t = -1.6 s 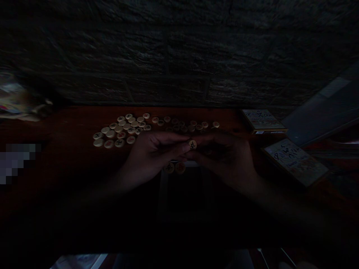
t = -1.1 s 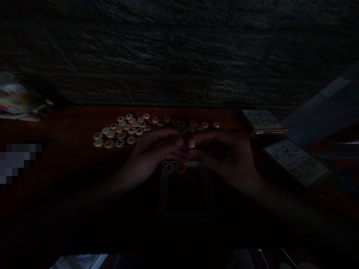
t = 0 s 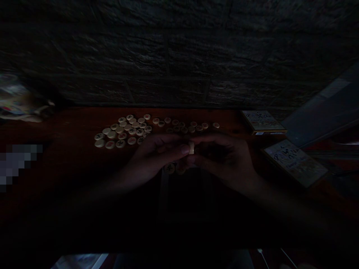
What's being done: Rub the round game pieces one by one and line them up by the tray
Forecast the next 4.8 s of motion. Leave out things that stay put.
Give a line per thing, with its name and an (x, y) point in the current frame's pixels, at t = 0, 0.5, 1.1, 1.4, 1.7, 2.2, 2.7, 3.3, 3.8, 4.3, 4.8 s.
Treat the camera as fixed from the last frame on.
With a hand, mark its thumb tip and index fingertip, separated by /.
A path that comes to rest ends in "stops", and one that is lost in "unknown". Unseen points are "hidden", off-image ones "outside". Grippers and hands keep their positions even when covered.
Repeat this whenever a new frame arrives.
left hand: (192, 149)/(195, 147) (195, 149)/(196, 150) (195, 152)/(197, 152) (194, 155)/(194, 154) (195, 154)/(195, 152) (195, 156)/(194, 154) (195, 154)/(195, 154) (196, 153)/(196, 153) (196, 155)/(194, 152) (195, 157)/(194, 155) (194, 154)/(193, 153)

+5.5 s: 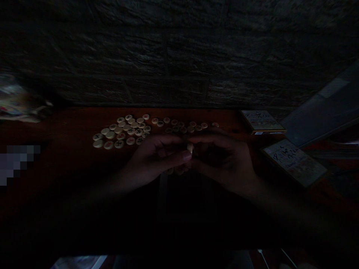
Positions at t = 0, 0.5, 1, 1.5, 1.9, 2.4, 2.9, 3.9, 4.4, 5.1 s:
left hand: (193, 156)/(193, 151) (193, 153)/(194, 151) (193, 154)/(194, 152) (194, 156)/(193, 153) (196, 160)/(192, 152) (192, 153)/(193, 144) (192, 154)/(192, 144) (193, 152)/(192, 147) stops
right hand: (188, 162)/(187, 141) (189, 163)/(188, 143) (189, 162)/(189, 144) (188, 165)/(187, 144) (189, 163)/(188, 146) (190, 162)/(188, 141) (190, 160)/(185, 141) (191, 149)/(187, 139) (189, 153)/(189, 142) (191, 156)/(191, 142)

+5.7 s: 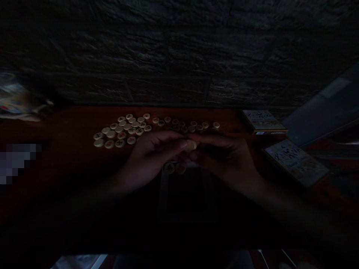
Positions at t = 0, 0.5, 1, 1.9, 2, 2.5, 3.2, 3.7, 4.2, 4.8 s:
round wooden chess piece with black character: (190, 146) (191, 149) (191, 147) (190, 155) (190, 159) hidden hidden hidden (190, 168) (190, 168)
left hand: (190, 143)/(194, 143) (193, 148)/(203, 145) (192, 144)/(201, 147) (183, 135)/(185, 140) (184, 139)/(187, 141) (185, 143)/(188, 145) (187, 149)/(191, 151) (185, 147)/(190, 149) (168, 125)/(172, 128) (164, 125)/(170, 129)
right hand: (191, 157)/(189, 136) (190, 161)/(188, 139) (192, 159)/(190, 140) (192, 165)/(187, 156) (194, 169)/(188, 160) (198, 175)/(190, 173) (195, 172)/(190, 177) (195, 172)/(187, 174) (203, 152)/(202, 160) (227, 115)/(224, 120)

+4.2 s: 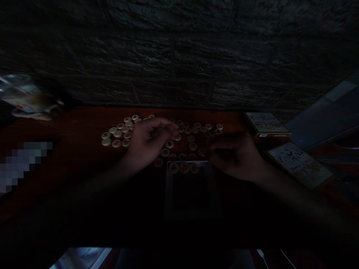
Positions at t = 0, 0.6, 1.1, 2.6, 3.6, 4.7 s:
left hand: (174, 125)/(177, 129) (169, 126)/(175, 130) (171, 128)/(175, 131) (154, 115)/(159, 114) (165, 127)/(170, 125) (182, 136)/(185, 133)
right hand: (207, 153)/(206, 160) (231, 117)/(228, 122) (234, 115)/(230, 121) (227, 119)/(225, 126) (226, 122)/(221, 127) (223, 121)/(219, 128)

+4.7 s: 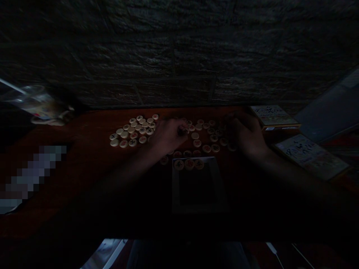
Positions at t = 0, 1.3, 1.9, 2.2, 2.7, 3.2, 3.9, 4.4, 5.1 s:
left hand: (186, 133)/(189, 130) (197, 138)/(199, 131) (196, 141)/(201, 135) (197, 140)/(200, 133) (201, 142)/(202, 135) (202, 143)/(202, 135) (204, 146)/(204, 136) (204, 146)/(203, 136) (202, 144)/(202, 134)
right hand: (227, 116)/(223, 124) (199, 139)/(201, 131) (199, 138)/(200, 139) (199, 137)/(199, 137) (199, 139)/(201, 137) (201, 139)/(201, 136) (198, 142)/(201, 136) (200, 141)/(202, 135) (200, 140)/(200, 133)

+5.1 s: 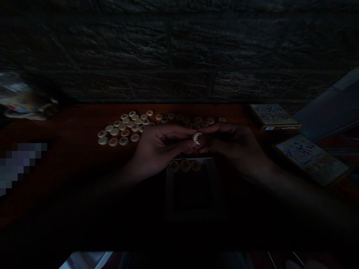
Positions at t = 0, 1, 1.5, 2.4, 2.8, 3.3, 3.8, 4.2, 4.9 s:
round wooden chess piece with black character: (198, 138) (197, 136) (198, 138) (199, 142) (198, 142) (198, 139) (198, 145) (195, 138) (199, 148)
left hand: (200, 144)/(199, 133) (198, 142)/(198, 131) (196, 140)/(199, 130) (197, 149)/(203, 136) (202, 151)/(202, 135) (199, 148)/(201, 132) (201, 152)/(205, 138) (200, 147)/(201, 130) (201, 155)/(206, 140)
right hand: (197, 140)/(197, 133) (197, 139)/(194, 130) (197, 141)/(196, 131) (195, 146)/(199, 140) (195, 140)/(197, 141) (196, 145)/(197, 136) (197, 142)/(198, 143) (199, 140)/(195, 135) (195, 150)/(199, 142)

